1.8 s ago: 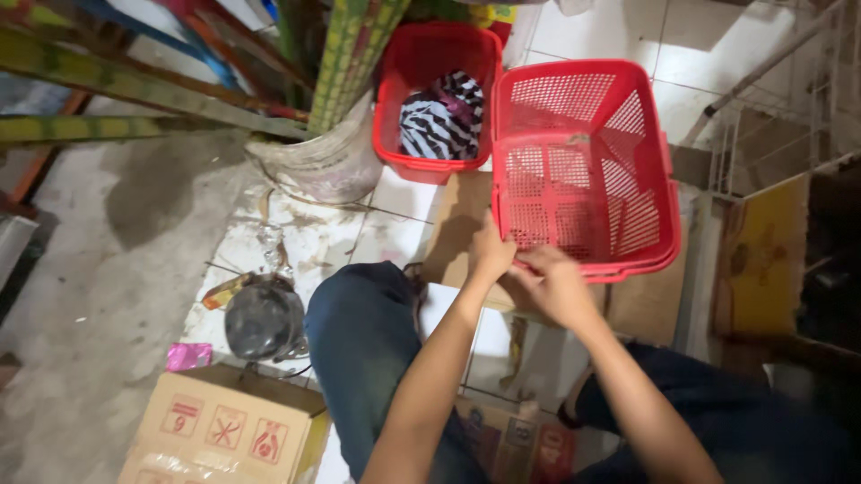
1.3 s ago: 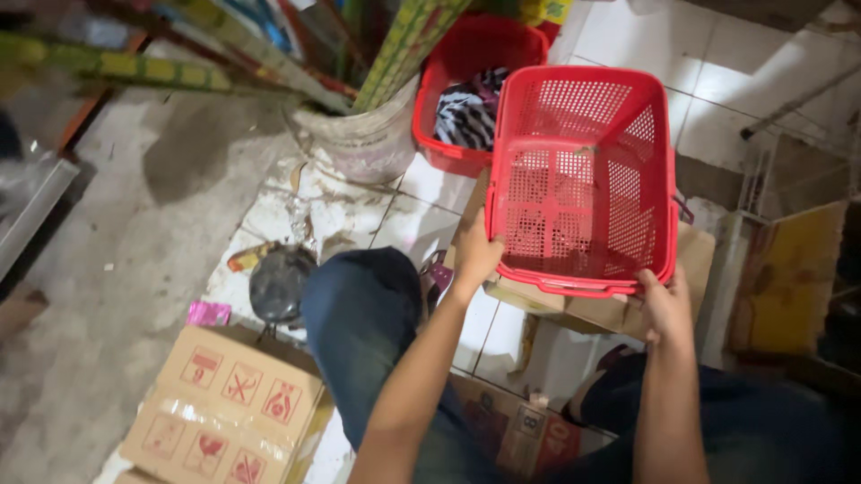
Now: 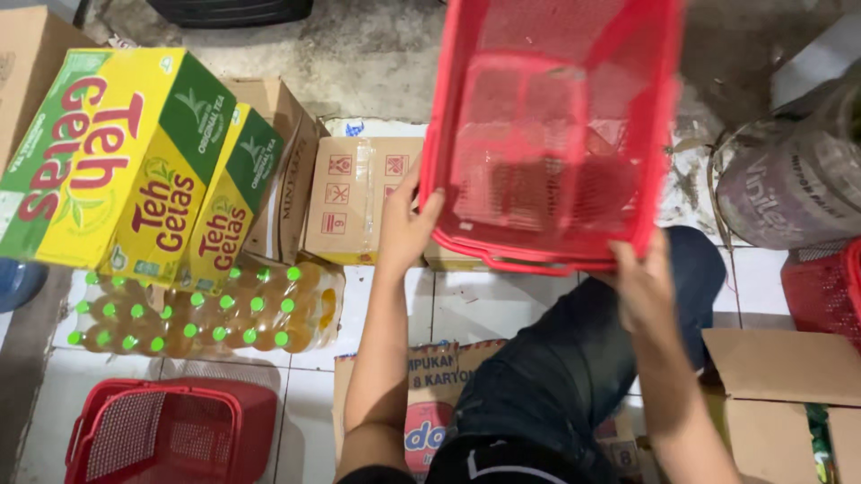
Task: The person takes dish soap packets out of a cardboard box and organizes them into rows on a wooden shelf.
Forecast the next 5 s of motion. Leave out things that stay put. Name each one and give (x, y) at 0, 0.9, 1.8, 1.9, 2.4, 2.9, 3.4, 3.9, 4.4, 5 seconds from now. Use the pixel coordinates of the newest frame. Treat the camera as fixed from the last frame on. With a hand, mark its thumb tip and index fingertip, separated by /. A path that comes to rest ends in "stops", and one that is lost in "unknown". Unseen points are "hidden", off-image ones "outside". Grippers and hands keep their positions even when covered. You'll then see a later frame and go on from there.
empty red plastic basket: (549, 132) (423, 133) (423, 133) (423, 133) (423, 133) hidden hidden hidden hidden hidden
cardboard box of dish soap: (787, 410) (787, 410) (779, 360) (768, 360) (749, 351) (741, 361) (755, 367) (766, 369) (776, 359) (776, 359)
left hand: (438, 194)/(428, 151) (733, 196)/(767, 161) (742, 325)/(767, 315) (745, 309)/(748, 307) (668, 328)/(729, 324) (731, 325)/(769, 308) (720, 338)/(753, 318) (695, 349)/(744, 340) (711, 351)/(776, 366) (845, 351)/outside
right hand: (617, 244)/(632, 221) (765, 193)/outside (749, 370)/(771, 381) (750, 380)/(748, 393) (657, 375)/(684, 380) (788, 402)/(796, 407) (823, 359)/outside (695, 369)/(747, 383) (697, 365)/(763, 413) (706, 365)/(786, 378)

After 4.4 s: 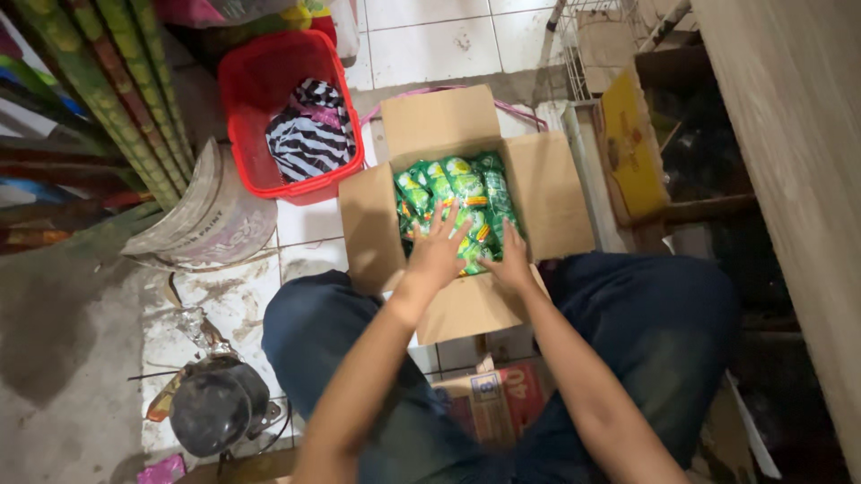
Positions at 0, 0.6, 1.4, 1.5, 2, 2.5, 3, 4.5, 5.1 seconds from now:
green Sunlight soap packet: hidden hidden hidden hidden hidden (505, 195) (474, 181) (483, 132) (447, 114)
left hand: (464, 267)/(469, 222) (451, 190)/(433, 168) (448, 203)/(455, 167) (456, 200)/(465, 159) (441, 158)/(430, 124) (448, 163)/(440, 144) (472, 173)/(474, 161) (469, 148)/(466, 126) (423, 113)/(437, 129)
right hand: (476, 259)/(508, 214) (474, 252)/(476, 197) (471, 235)/(491, 206) (464, 222)/(486, 187) (484, 204)/(476, 196) (503, 191)/(500, 186) (478, 177)/(484, 174) (530, 114)/(517, 101) (524, 117)/(501, 134)

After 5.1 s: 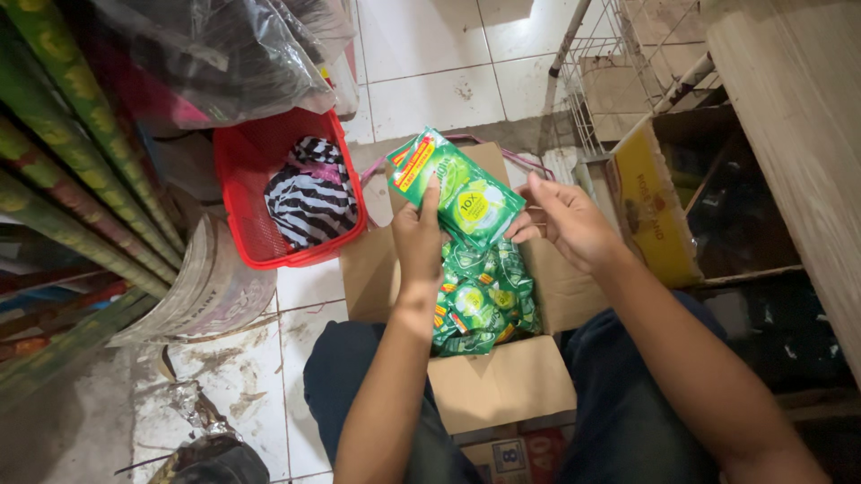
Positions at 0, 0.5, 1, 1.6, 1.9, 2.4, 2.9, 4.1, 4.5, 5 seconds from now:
green Sunlight soap packet: (460, 192) (527, 214) (782, 157) outside outside outside outside outside outside hidden
green Sunlight soap packet: (444, 186) (462, 178) (552, 182) (656, 185) (643, 187) (663, 183) (715, 106) outside outside hidden
left hand: (431, 183)/(446, 196) (474, 191)/(480, 201) (529, 177)/(528, 208) (636, 172)/(632, 204) (624, 172)/(635, 182) (644, 167)/(659, 179) (698, 69)/(687, 103) (782, 172)/(789, 123) (783, 174)/(786, 122) (529, 221)/(538, 198)
right hand: (537, 183)/(513, 200) (521, 222)/(508, 221) (710, 173)/(701, 170) (850, 33)/outside outside outside (778, 131)/(739, 112) (841, 15)/outside (853, 10)/outside (704, 43)/(718, 30)

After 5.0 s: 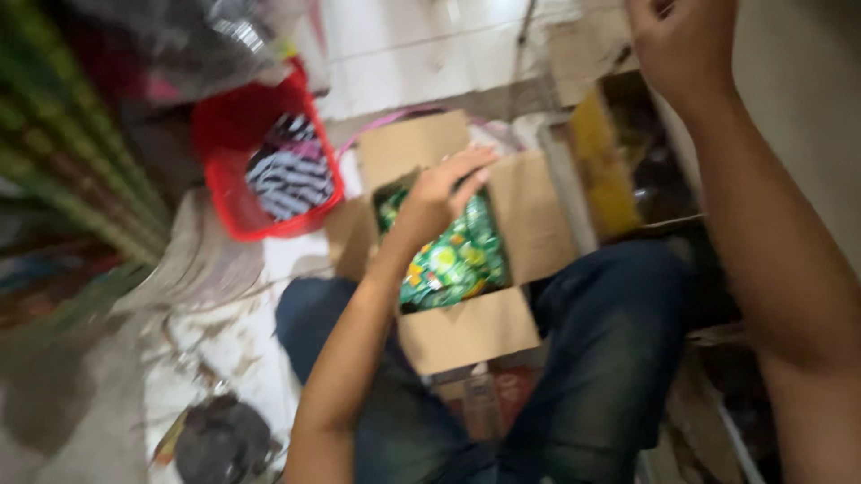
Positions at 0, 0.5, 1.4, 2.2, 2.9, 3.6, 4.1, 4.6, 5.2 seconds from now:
green Sunlight soap packet: hidden hidden (429, 212) (419, 179) (387, 151) (384, 152) (414, 157) (460, 156) (466, 157)
green Sunlight soap packet: hidden hidden hidden hidden hidden (461, 251) (466, 216) (466, 196) (462, 174)
left hand: (479, 183)/(487, 160) (405, 199)/(412, 190) (438, 207)/(439, 202) (425, 205)/(419, 183) (414, 196)/(378, 158) (369, 168)/(373, 157) (400, 167)/(407, 161) (444, 183)/(453, 171) (456, 183)/(458, 173)
right hand: (625, 1)/outside (445, 242)/(449, 214) (455, 166)/(453, 160) (454, 207)/(443, 165) (475, 200)/(459, 156) (469, 242)/(467, 240) (479, 191)/(478, 197) (491, 164)/(476, 161) (501, 152)/(502, 111)

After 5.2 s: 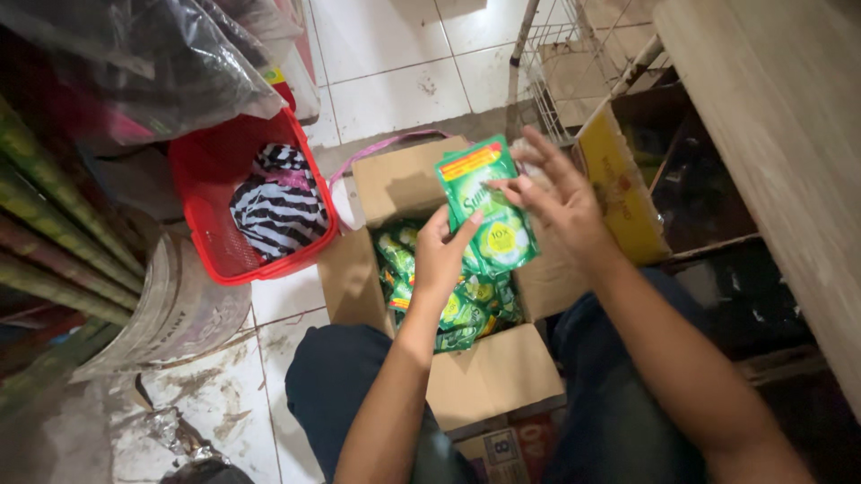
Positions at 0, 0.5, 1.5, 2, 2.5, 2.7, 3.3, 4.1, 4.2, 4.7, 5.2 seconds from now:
green Sunlight soap packet: (484, 188) (449, 208) (454, 198) (595, 148) (647, 186) (648, 183) (685, 75) outside outside outside hidden
green Sunlight soap packet: (486, 208) (454, 198) (526, 182) outside outside outside outside outside outside outside hidden
left hand: (476, 216)/(475, 204) (440, 206)/(445, 200) (441, 196)/(459, 204) (561, 145)/(578, 157) (614, 175)/(621, 184) (617, 171)/(622, 184) (651, 69)/(649, 76) (712, 47)/outside (710, 48)/outside (706, 45)/outside (490, 255)/(488, 228)
right hand: (527, 184)/(524, 140) (508, 224)/(496, 202) (535, 197)/(530, 196) outside outside outside/(777, 4) (741, 81)/(712, 49) (750, 5)/(762, 7) (751, 3)/(760, 1) outside (580, 104)/(589, 88)

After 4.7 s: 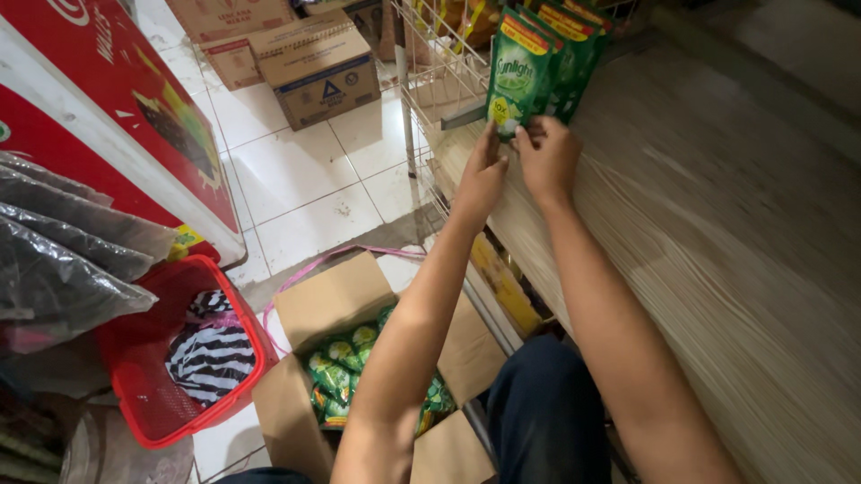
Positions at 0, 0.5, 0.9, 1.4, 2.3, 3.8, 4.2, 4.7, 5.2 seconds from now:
green Sunlight soap packet: (518, 75) hidden hidden hidden (492, 126) stops
green Sunlight soap packet: hidden hidden hidden hidden (370, 325) (339, 320) (336, 312) (362, 292) (498, 90)
left hand: (508, 158)/(492, 118) (387, 354)/(385, 329) (334, 370)/(334, 354) (318, 351)/(322, 336) (359, 339)/(354, 313) (354, 346)/(343, 324) (359, 347)/(328, 321) (352, 327)/(352, 301) (452, 201)/(453, 151)
right hand: (517, 127)/(523, 121) (414, 222)/(418, 210) (406, 369)/(404, 356) (386, 376)/(387, 358) (384, 303)/(379, 309) (390, 327)/(379, 315) (391, 322)/(379, 300) (384, 304)/(385, 308) (501, 118)/(507, 137)

